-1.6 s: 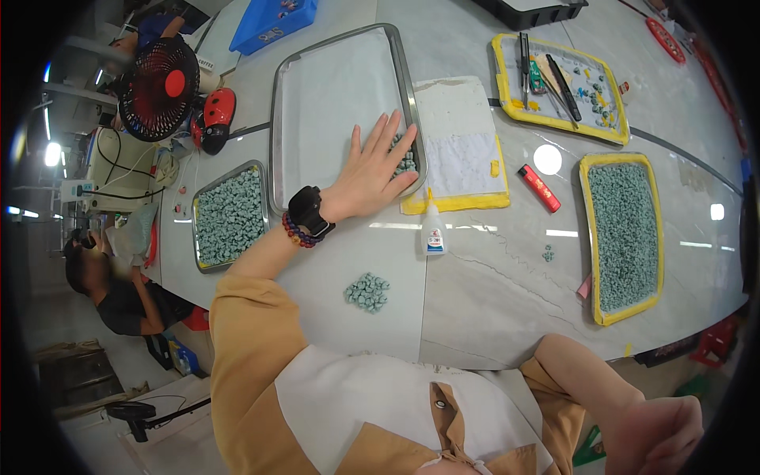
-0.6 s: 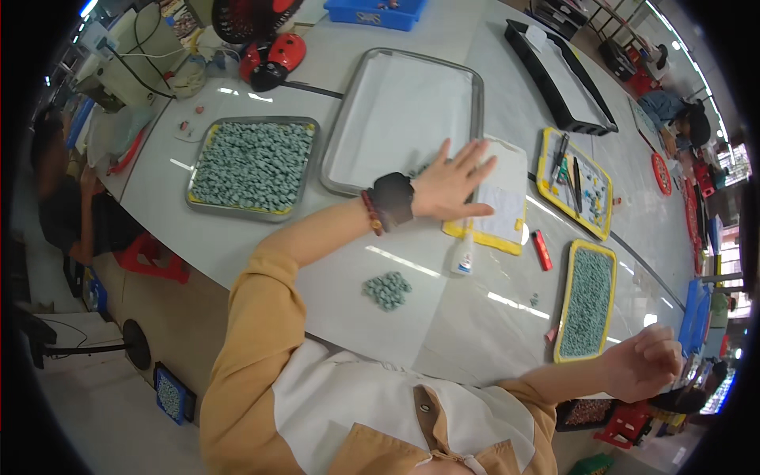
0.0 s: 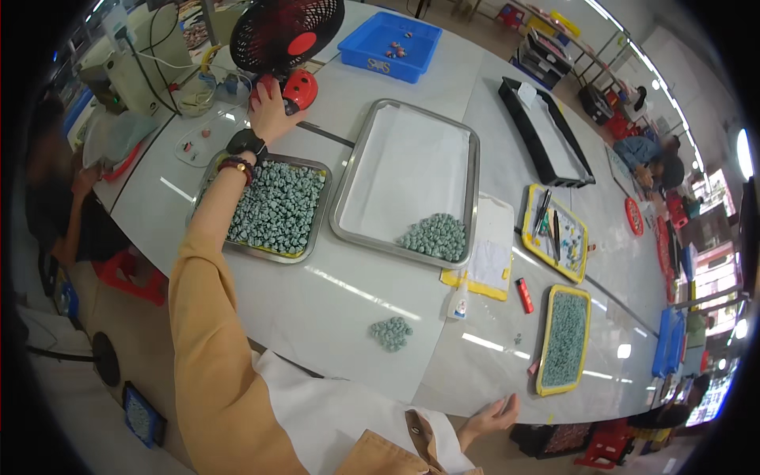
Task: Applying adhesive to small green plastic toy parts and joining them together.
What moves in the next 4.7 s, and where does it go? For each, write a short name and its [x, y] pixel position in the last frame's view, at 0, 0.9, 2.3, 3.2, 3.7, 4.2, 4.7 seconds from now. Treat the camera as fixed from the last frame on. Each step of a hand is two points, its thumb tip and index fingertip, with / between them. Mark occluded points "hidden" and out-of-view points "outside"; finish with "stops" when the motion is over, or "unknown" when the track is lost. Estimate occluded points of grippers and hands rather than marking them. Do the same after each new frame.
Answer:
left hand: [306, 106]/[279, 76] [302, 113]/[275, 92] [303, 114]/[279, 95] [290, 117]/[274, 95] [292, 117]/[276, 95] [327, 210]/[331, 186] [374, 330]/[385, 315]
right hand: [502, 404]/[516, 398] [500, 404]/[504, 398] [501, 406]/[503, 399] [499, 406]/[502, 400] [500, 407]/[502, 400] [500, 406]/[503, 399] [519, 400]/[524, 393]

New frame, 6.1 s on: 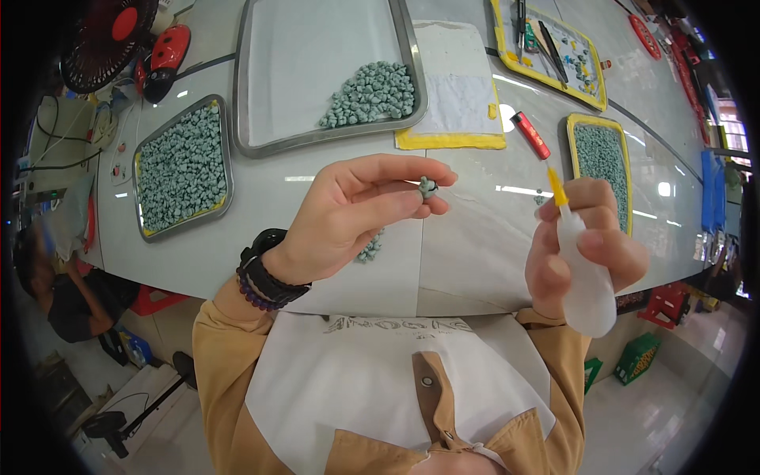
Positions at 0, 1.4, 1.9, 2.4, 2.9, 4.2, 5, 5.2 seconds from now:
white glue bottle with yellow nozzle: [584, 267] [483, 261] [482, 259] [485, 262] [482, 240] [447, 177] stops
small green plastic toy body: [427, 186] hidden [420, 208] [420, 208] [408, 204] [434, 237] stops
right hand: [519, 280]/[570, 221] [477, 254]/[446, 231] [475, 252]/[445, 229] [478, 256]/[451, 234] [462, 226]/[462, 203] [458, 243]/[462, 234] [456, 233]/[455, 223] [453, 233]/[452, 221]

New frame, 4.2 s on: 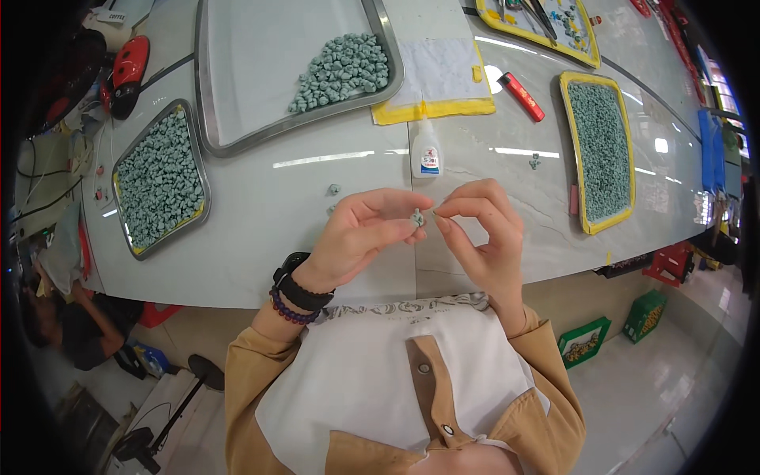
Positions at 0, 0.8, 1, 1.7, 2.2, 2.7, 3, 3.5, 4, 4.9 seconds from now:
right hand: [445, 221]/[447, 212] [442, 209]/[438, 200] [438, 210]/[434, 199] [430, 225]/[423, 209] [431, 221]/[421, 207] [432, 224]/[428, 219] [435, 222]/[429, 219] [431, 228]/[431, 223] stops

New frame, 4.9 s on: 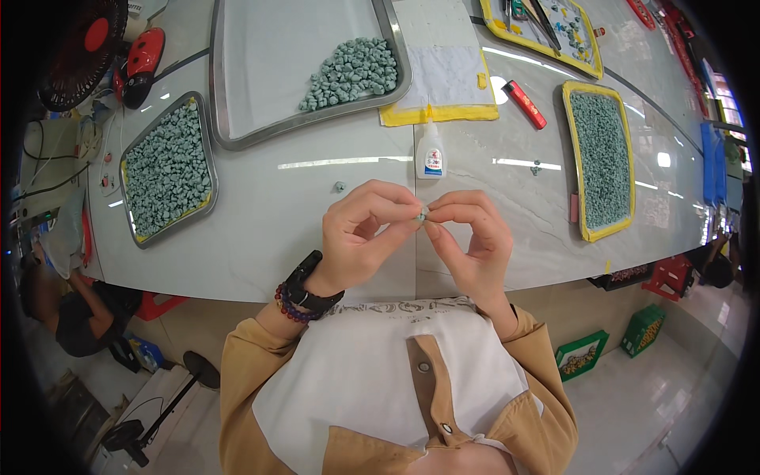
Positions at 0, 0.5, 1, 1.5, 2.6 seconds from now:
small green plastic toy body: [423, 215] [423, 219] [426, 232] [423, 224] [376, 201]
left hand: [408, 226]/[415, 215] [408, 229]/[415, 224] [413, 240]/[418, 228] [408, 230]/[419, 216] [346, 193]/[353, 177]
right hand: [430, 229]/[436, 219] [431, 233]/[434, 223] [436, 233]/[441, 222] [440, 231]/[436, 221] [406, 222]/[420, 214]

